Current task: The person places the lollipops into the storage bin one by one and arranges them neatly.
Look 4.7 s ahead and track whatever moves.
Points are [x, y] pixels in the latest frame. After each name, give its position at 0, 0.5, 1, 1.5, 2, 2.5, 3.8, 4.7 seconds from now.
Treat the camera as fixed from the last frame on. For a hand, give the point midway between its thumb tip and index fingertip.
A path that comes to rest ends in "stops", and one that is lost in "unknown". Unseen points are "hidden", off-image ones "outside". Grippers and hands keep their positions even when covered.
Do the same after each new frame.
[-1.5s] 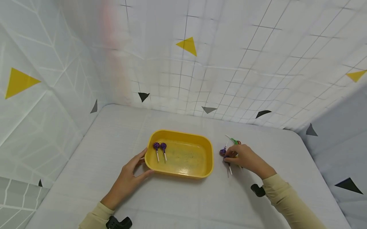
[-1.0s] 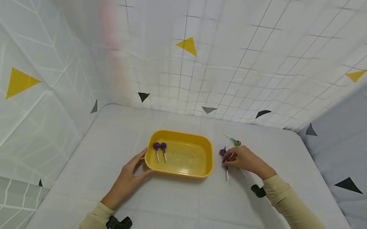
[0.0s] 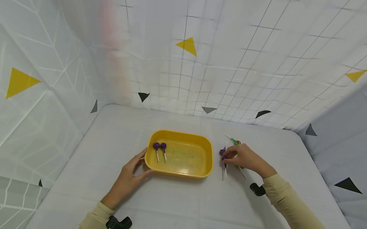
purple lollipop: [224, 160] [223, 154] [218, 149] [206, 146] [195, 144] [186, 145] [173, 146] [170, 149]
right hand: [227, 161] [227, 155] [220, 150] [208, 146] [198, 145] [189, 147] [176, 146] [172, 147]

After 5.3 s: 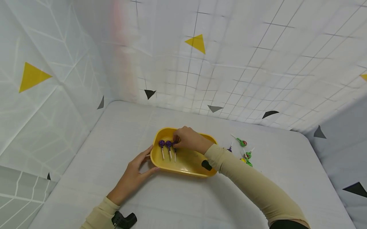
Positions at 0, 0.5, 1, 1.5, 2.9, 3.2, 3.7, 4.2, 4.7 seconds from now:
right hand: [177, 146] [177, 146] [177, 146] [178, 144] [219, 141] [226, 146] [230, 153] [228, 153] [225, 150]

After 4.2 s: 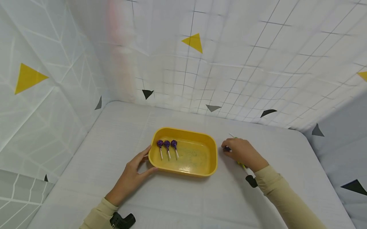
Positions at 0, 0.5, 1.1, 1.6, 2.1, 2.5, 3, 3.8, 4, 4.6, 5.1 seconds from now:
purple lollipop: [227, 149] [223, 146] [222, 150] [222, 149] [224, 147] [223, 144] [220, 141] [207, 141] [202, 142] [193, 143] [187, 144]
right hand: [227, 152] [223, 149] [224, 151] [224, 151] [226, 148] [226, 145] [222, 141] [209, 142] [205, 143] [196, 145] [190, 145]

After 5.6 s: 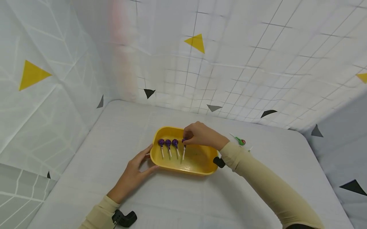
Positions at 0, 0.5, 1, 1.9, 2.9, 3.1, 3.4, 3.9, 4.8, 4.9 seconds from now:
right hand: [187, 143] [184, 144] [183, 144] [183, 144] [185, 141] [188, 139] [196, 137] [219, 139] [241, 162] [242, 164]

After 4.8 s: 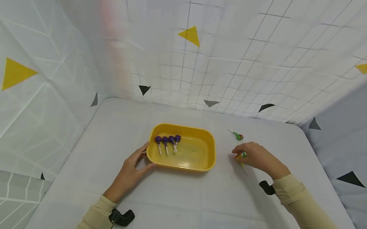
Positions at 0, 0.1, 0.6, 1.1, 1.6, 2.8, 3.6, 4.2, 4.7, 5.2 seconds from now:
yellow lollipop: [239, 158] [238, 159] [238, 159] [237, 159] [235, 159] [228, 142] [212, 139] [201, 140] [193, 140] [187, 141]
right hand: [238, 158] [240, 160] [241, 160] [240, 158] [238, 160] [230, 142] [214, 138] [204, 140] [196, 140] [190, 141]

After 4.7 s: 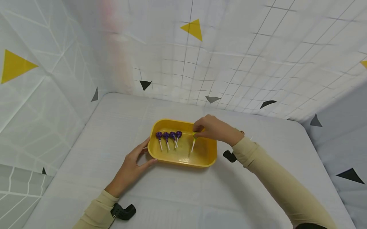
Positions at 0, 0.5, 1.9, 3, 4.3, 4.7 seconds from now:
yellow lollipop: [195, 136] [188, 137] [185, 138] stops
right hand: [197, 137] [192, 137] [187, 136] [189, 134] [237, 141] [246, 148]

